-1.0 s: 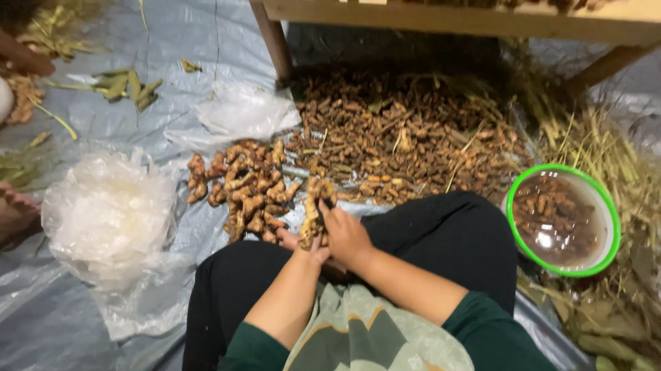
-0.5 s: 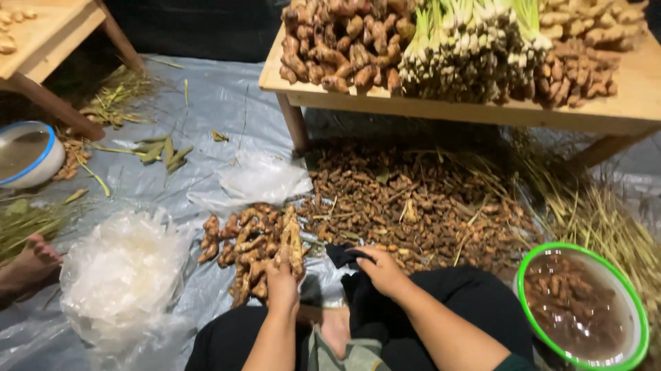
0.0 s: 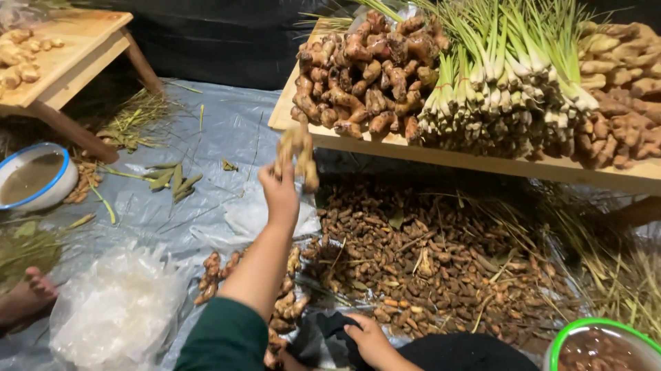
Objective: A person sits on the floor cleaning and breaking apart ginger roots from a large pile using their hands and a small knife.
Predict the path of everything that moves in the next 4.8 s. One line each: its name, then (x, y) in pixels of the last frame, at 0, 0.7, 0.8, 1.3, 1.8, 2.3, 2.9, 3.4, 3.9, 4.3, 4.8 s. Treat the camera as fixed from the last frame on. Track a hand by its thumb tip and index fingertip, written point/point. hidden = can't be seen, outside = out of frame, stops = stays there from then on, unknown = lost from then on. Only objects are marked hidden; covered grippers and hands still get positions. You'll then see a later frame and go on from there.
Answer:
large branched ginger root: (297, 155) (316, 72) (317, 75) (305, 34) (334, 48) (323, 51) hidden hidden hidden hidden hidden
black cloth: (335, 326) (327, 335) (327, 337) (328, 334) (331, 335) (338, 326) (347, 308) (349, 333) (332, 348) (364, 323) (405, 330)
small ginger root: hidden hidden hidden hidden hidden hidden hidden (259, 291) (297, 319) (346, 340) (335, 344)
left hand: (288, 166)/(277, 165) (336, 108)/(315, 77) (335, 105)/(307, 74) (318, 58)/(295, 31) (323, 50)/(323, 43) (282, 152)/(278, 160) (240, 297)/(233, 296) (268, 299)/(253, 289) (305, 332)/(295, 315) (356, 356)/(343, 343) (311, 324)/(332, 324)
right hand: (349, 328)/(338, 319) (342, 336)/(334, 330) (342, 336)/(333, 329) (341, 336)/(333, 331) (346, 338)/(337, 332) (352, 329)/(344, 323) (356, 311)/(356, 304) (353, 321)/(354, 312) (340, 341)/(344, 327) (361, 325)/(367, 315) (407, 327)/(406, 318)

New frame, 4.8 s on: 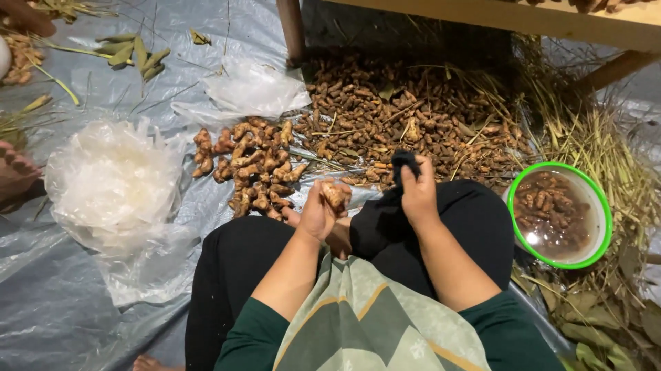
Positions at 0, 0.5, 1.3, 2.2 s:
black cloth: (402, 168) (326, 199) (333, 183) (348, 195)
left hand: (312, 180)/(331, 179) (308, 180)/(335, 196) (307, 185)/(330, 184) (313, 181)/(316, 184)
right hand: (404, 165)/(402, 158) (328, 210)/(329, 192) (340, 207)/(337, 190) (349, 190)/(343, 183)

